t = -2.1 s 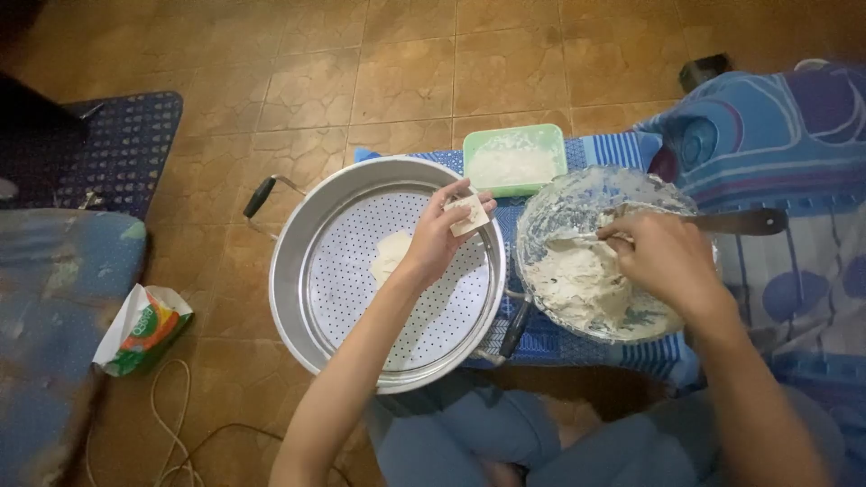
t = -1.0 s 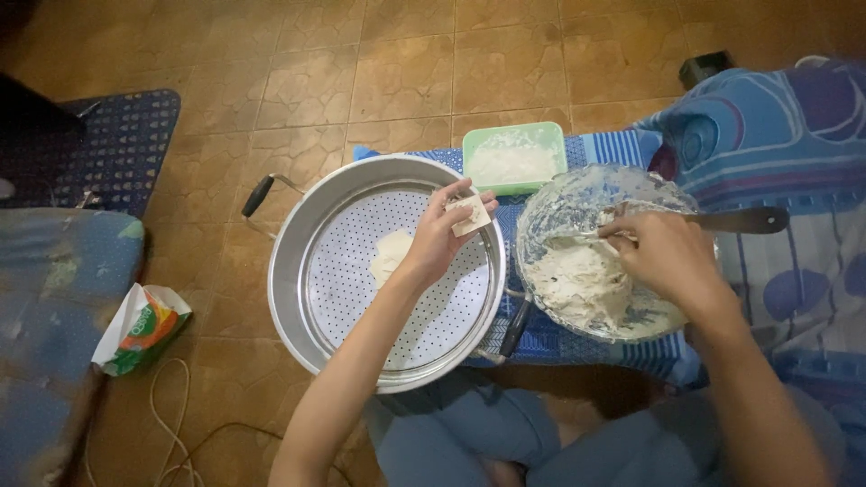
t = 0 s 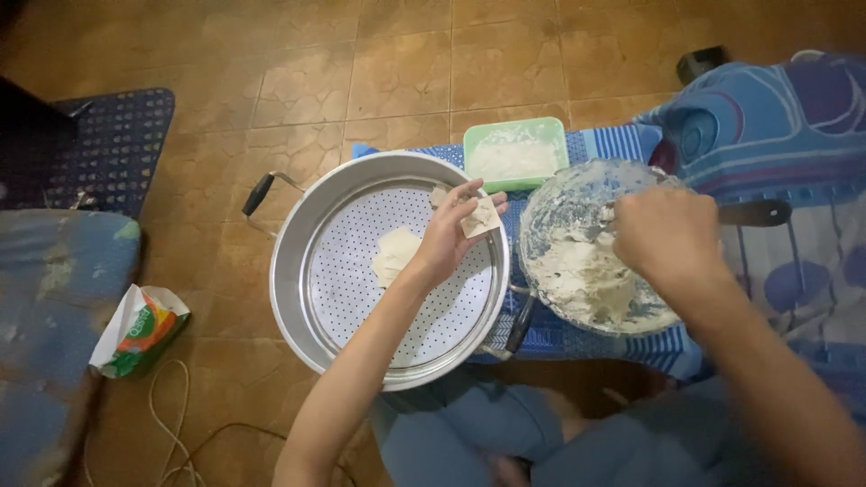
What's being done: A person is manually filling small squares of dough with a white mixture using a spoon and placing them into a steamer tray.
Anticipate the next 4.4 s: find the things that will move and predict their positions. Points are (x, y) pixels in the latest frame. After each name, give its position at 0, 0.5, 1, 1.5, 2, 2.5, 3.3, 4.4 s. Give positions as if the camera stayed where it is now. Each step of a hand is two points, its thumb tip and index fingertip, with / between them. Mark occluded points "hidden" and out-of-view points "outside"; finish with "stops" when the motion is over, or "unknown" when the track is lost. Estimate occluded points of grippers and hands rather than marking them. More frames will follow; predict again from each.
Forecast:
small pale dough square: (480, 216) (481, 213) (483, 217) (478, 212) (471, 204) (471, 206) (474, 202) (471, 198)
metal fork: (606, 225) (592, 226) (551, 211) (547, 214) (540, 216) (548, 213) stops
left hand: (470, 202)/(482, 181) (473, 196)/(480, 176) (466, 189)/(486, 173) (479, 202)/(484, 171) (467, 200)/(465, 162) (468, 205)/(464, 160) (464, 210)/(472, 161) (463, 204)/(464, 160)
right hand: (638, 228)/(647, 227) (606, 225)/(608, 228) (585, 222)/(561, 212) (578, 220)/(556, 214) (572, 229)/(546, 219) (582, 219)/(554, 211) stops

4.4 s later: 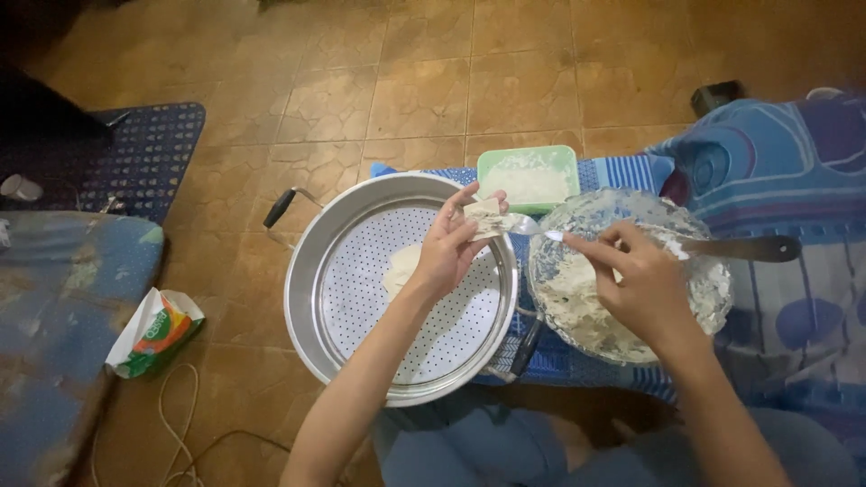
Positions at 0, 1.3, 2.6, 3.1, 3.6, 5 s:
small pale dough square: (483, 218) (485, 216) (477, 232) (486, 239) stops
metal fork: (558, 235) (542, 241) (603, 278) (593, 267) (629, 235) (655, 225)
left hand: (474, 224)/(477, 181) (474, 223)/(488, 188) (470, 224)/(477, 200) (478, 227)/(500, 215) stops
right hand: (596, 247)/(564, 239) (578, 254)/(549, 248) (635, 260)/(647, 261) (611, 256)/(618, 264) (637, 239)/(647, 231) (662, 219)/(681, 210)

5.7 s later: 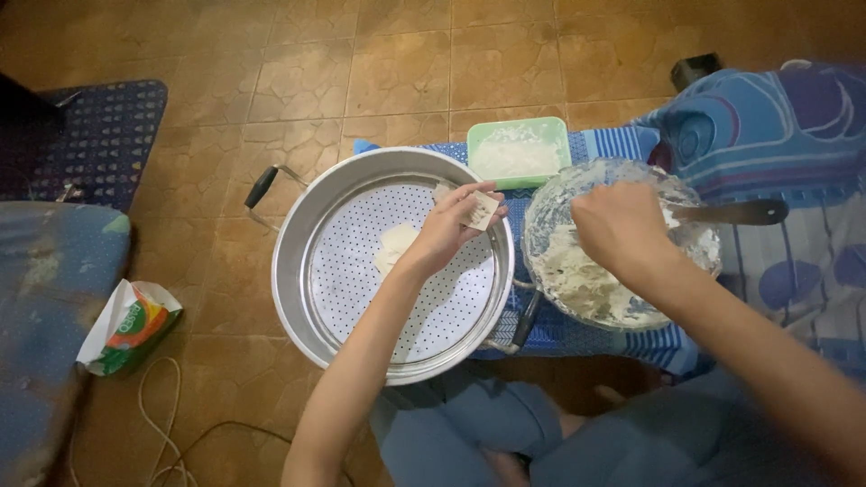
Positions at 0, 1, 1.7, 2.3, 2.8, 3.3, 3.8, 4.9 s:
small pale dough square: (480, 210) (479, 214) (486, 224) (493, 236) (484, 219) (479, 209) stops
metal fork: (572, 227) (620, 219) (560, 217) (558, 230) (559, 209) (562, 205) (564, 206) (575, 194)
left hand: (473, 199)/(494, 185) (473, 197)/(491, 189) (479, 195)/(511, 197) (502, 233)/(513, 221) (489, 215)/(503, 205) (482, 205)/(492, 184) (479, 208)/(488, 176) (469, 200)/(485, 171)
right hand: (596, 211)/(601, 228) (634, 224)/(646, 223) (591, 224)/(575, 221) (588, 231)/(572, 229) (606, 229)/(586, 208) (599, 225)/(584, 206) (599, 225)/(583, 207) (615, 220)/(599, 199)

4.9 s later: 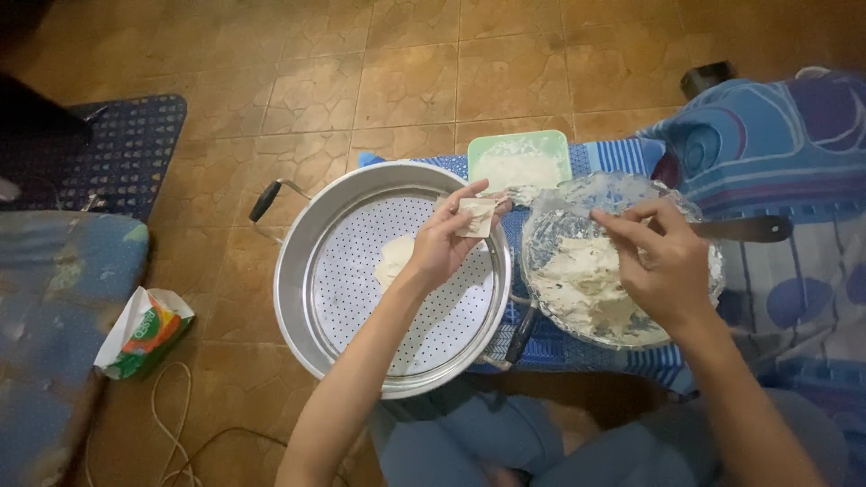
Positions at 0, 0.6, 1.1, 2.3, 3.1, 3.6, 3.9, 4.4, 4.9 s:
metal fork: (575, 207) (561, 225) (588, 200) (558, 226) (550, 231) (561, 224) (601, 207) (610, 238) (593, 245)
left hand: (469, 212)/(485, 182) (475, 215)/(491, 183) (474, 213)/(483, 179) (467, 209)/(476, 180) (461, 207)/(470, 171) (470, 212)/(475, 183) (458, 201)/(462, 177) (460, 201)/(476, 195) (460, 205)/(472, 182)
right hand: (617, 234)/(600, 212) (597, 234)/(574, 228) (618, 216)/(603, 205) (585, 235)/(567, 227) (581, 242)/(562, 232) (600, 232)/(575, 225) (636, 228)/(614, 206) (642, 228)/(654, 233) (613, 237)/(625, 250)

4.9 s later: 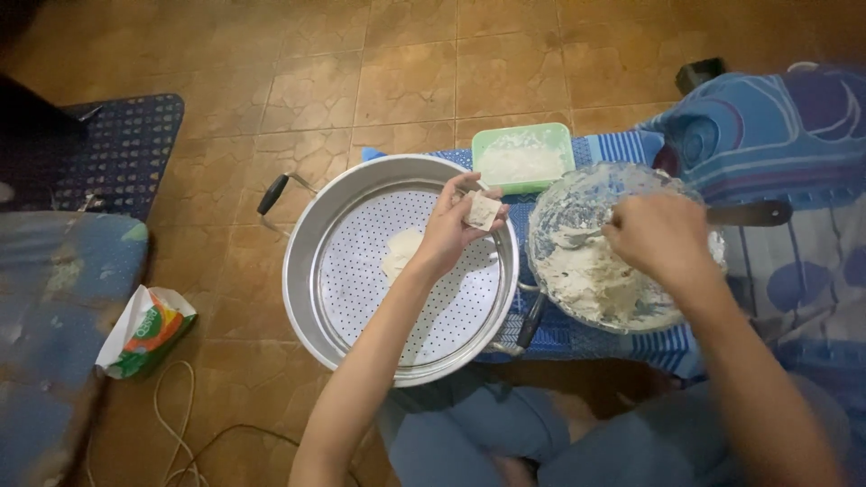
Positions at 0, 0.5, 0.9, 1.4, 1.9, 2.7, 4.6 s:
small pale dough square: (483, 211) (482, 209) (484, 207) (486, 206) (487, 218) (494, 225) (467, 217)
metal fork: (599, 233) (626, 212) (590, 231) (617, 219) (556, 209) (561, 214) hidden
left hand: (469, 195)/(479, 173) (468, 193)/(484, 183) (471, 190)/(480, 178) (472, 192)/(487, 178) (476, 200)/(501, 189) (500, 221)/(512, 199) (467, 205)/(465, 182)
right hand: (619, 224)/(631, 237) (644, 225)/(663, 231) (621, 224)/(630, 227) (631, 213)/(643, 215) (588, 213)/(572, 210) (601, 224)/(585, 210) unknown

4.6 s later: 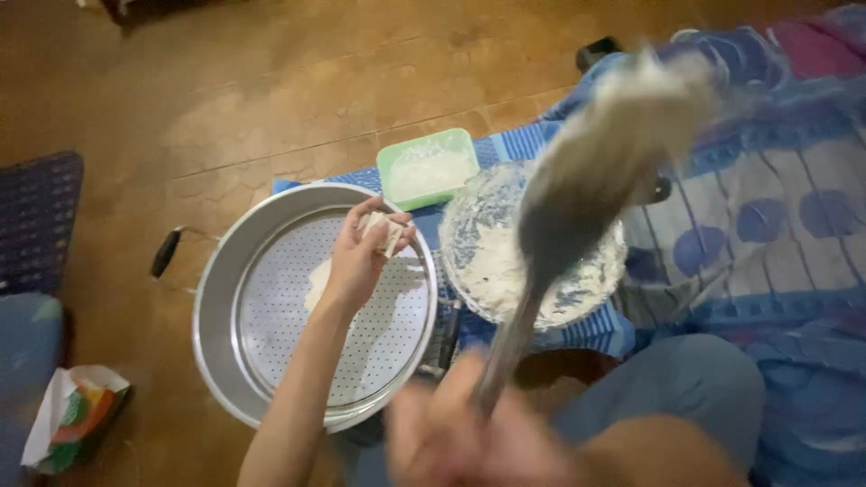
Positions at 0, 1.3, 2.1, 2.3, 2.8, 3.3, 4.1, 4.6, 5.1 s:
small pale dough square: (384, 234) (394, 231) (391, 221) (391, 219) (395, 222) (397, 224) (394, 219) (397, 219) (396, 227)
left hand: (381, 223)/(377, 199) (379, 220)/(398, 199) (374, 218)/(373, 188) (370, 215)/(377, 186) (373, 212)/(379, 190) (380, 217)/(380, 190) (376, 213)/(375, 189) (378, 218)/(390, 190) (377, 213)/(395, 198)

